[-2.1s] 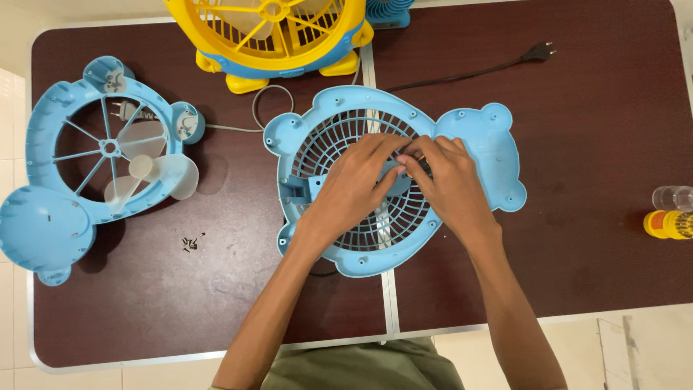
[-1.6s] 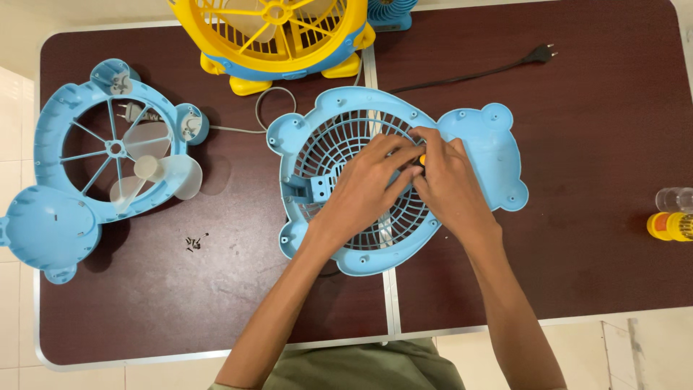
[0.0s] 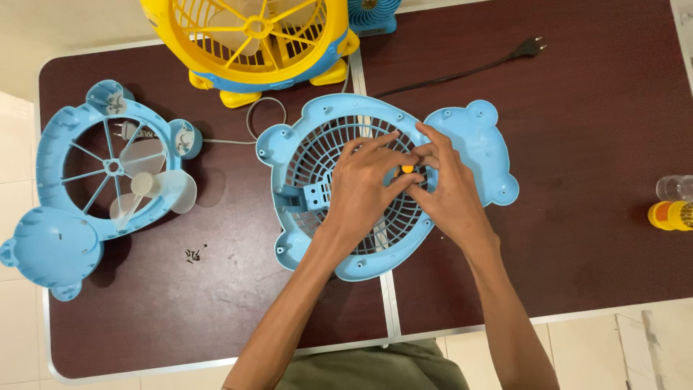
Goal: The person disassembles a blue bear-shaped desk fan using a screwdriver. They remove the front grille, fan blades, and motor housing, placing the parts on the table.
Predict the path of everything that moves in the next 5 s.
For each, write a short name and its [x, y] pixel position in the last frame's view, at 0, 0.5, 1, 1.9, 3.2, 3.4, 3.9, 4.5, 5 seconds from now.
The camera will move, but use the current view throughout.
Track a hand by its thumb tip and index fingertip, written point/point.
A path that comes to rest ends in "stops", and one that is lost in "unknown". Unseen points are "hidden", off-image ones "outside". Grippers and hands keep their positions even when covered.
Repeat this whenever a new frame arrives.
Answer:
left hand: [417, 181]/[412, 166] [411, 177]/[417, 158] [412, 178]/[418, 153] [412, 178]/[426, 156] [418, 175]/[423, 157] [425, 185]/[422, 166] [416, 179]/[426, 160] stops
right hand: [408, 187]/[420, 125] [410, 182]/[421, 126] [410, 182]/[418, 130] [413, 182]/[427, 124] [411, 176]/[425, 135] [409, 190]/[426, 134] [412, 185]/[437, 136] stops

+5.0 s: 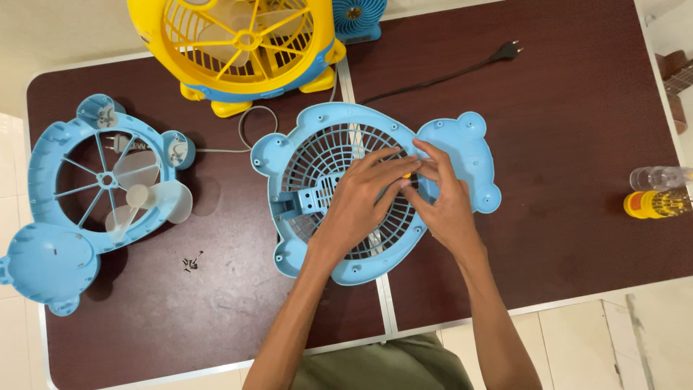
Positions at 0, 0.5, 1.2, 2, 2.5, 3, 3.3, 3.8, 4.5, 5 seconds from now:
blue bear-shaped rear fan housing with grille: [364, 191] [364, 195] [366, 194] [368, 192] [373, 161] [364, 148] stops
orange and black screwdriver: [407, 175] [405, 179] [402, 180] [403, 177] [377, 194] [378, 182] [373, 173] [369, 181] [353, 195] [263, 225]
left hand: [408, 187]/[413, 168] [408, 189]/[413, 168] [416, 190]/[403, 174] [358, 218]/[358, 170] [362, 194]/[362, 161] [341, 202]/[335, 178] [327, 238]/[323, 226] [340, 245]/[335, 232] [337, 242]/[335, 239] [244, 259]/[237, 255]
right hand: [402, 189]/[417, 143] [402, 191]/[416, 144] [399, 194]/[413, 147] [400, 185]/[408, 156] [375, 202]/[380, 177] [369, 187]/[380, 168] [364, 179]/[376, 160] [363, 184]/[374, 165] [345, 200]/[356, 180] [263, 231]/[268, 217]

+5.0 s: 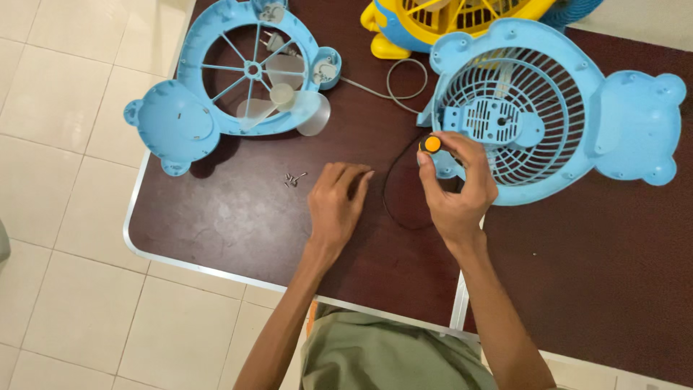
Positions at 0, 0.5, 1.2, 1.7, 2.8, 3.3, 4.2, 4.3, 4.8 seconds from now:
blue bear-shaped rear fan housing with grille: [530, 117] [530, 117] [530, 117] [531, 117] [501, 187] [499, 186] [515, 179] stops
orange and black screwdriver: [430, 145] [335, 161] [421, 124] [570, 122] [523, 148] [509, 151] stops
left hand: [369, 176]/[366, 169] [299, 179]/[297, 173] [358, 148]/[359, 136] [483, 150]/[507, 85] [468, 215]/[482, 157] [466, 213]/[479, 157] [524, 158]/[533, 132] [526, 162]/[535, 132] [516, 159]/[530, 135]
right hand: [422, 152]/[445, 137] [335, 167]/[340, 145] [420, 131]/[442, 111] [563, 129]/[596, 115] [515, 158]/[537, 138] [504, 161]/[520, 139] [502, 162]/[517, 142] stops

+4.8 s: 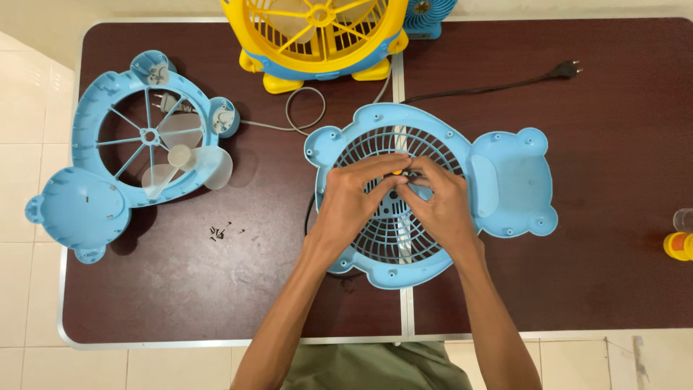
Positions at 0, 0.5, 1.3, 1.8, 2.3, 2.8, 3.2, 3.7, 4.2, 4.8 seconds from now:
left hand: [399, 181]/[404, 157] [404, 182]/[392, 166] [399, 185]/[391, 165] [395, 185]/[402, 157] [403, 182]/[397, 161] [408, 187]/[406, 157] [401, 184]/[400, 159] [411, 183]/[392, 161] [396, 183]/[391, 158] [397, 182]/[399, 150]
right hand: [397, 184]/[401, 165] [389, 185]/[399, 155] [384, 199]/[389, 140] [396, 188]/[405, 148] [391, 191]/[391, 139] [396, 187]/[411, 141] [394, 189]/[403, 132] [394, 189]/[403, 150] [390, 195]/[394, 143] [388, 185]/[398, 137]

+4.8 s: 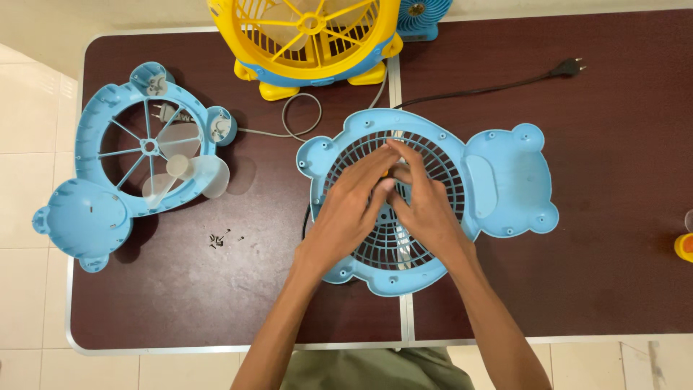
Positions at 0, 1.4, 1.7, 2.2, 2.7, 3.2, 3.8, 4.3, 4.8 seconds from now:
left hand: [393, 187]/[394, 154] [404, 197]/[404, 166] [401, 198]/[384, 181] [395, 193]/[390, 170] [392, 195]/[400, 170] [398, 192]/[394, 170] [402, 187]/[389, 163] [409, 193]/[387, 169] [409, 192]/[388, 169]
right hand: [385, 189]/[393, 141] [391, 195]/[408, 150] [386, 206]/[396, 156] [388, 198]/[396, 147] [392, 198]/[400, 147] [391, 194]/[400, 150] [397, 189]/[411, 144] [391, 194]/[406, 140] [389, 200]/[401, 143]

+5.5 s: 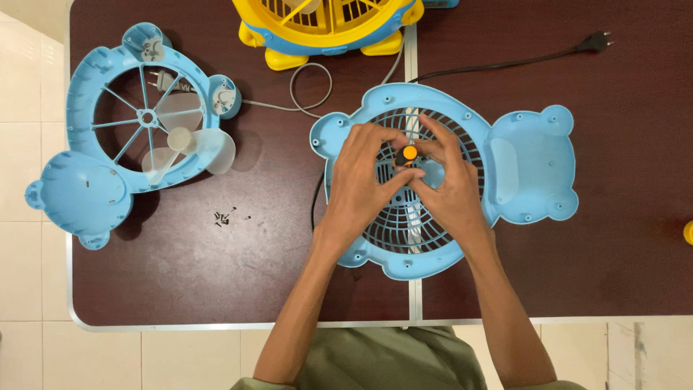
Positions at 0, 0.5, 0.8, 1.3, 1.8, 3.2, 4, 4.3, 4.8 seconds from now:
blue bear-shaped rear fan housing with grille: [424, 179] [424, 178] [424, 176] [424, 177] [426, 173] [409, 171] [424, 172] stops
orange and black screwdriver: [407, 155] [410, 153] [415, 145] [419, 174] [416, 189] [400, 192] [408, 195] [410, 197] [414, 199]
left hand: [423, 173]/[405, 138] [414, 166]/[404, 139] [385, 191]/[388, 145] [389, 211]/[388, 159] [394, 207]/[392, 151] [396, 204]/[410, 187] [413, 208]/[408, 187] [408, 202]/[410, 174] [421, 207]/[413, 194]
right hand: [404, 171]/[423, 116] [404, 170]/[419, 119] [402, 161]/[425, 114] [409, 191]/[418, 156] [408, 202]/[413, 176] [391, 202]/[407, 179] [401, 203]/[413, 180] [401, 199]/[408, 176] [401, 206]/[409, 166]

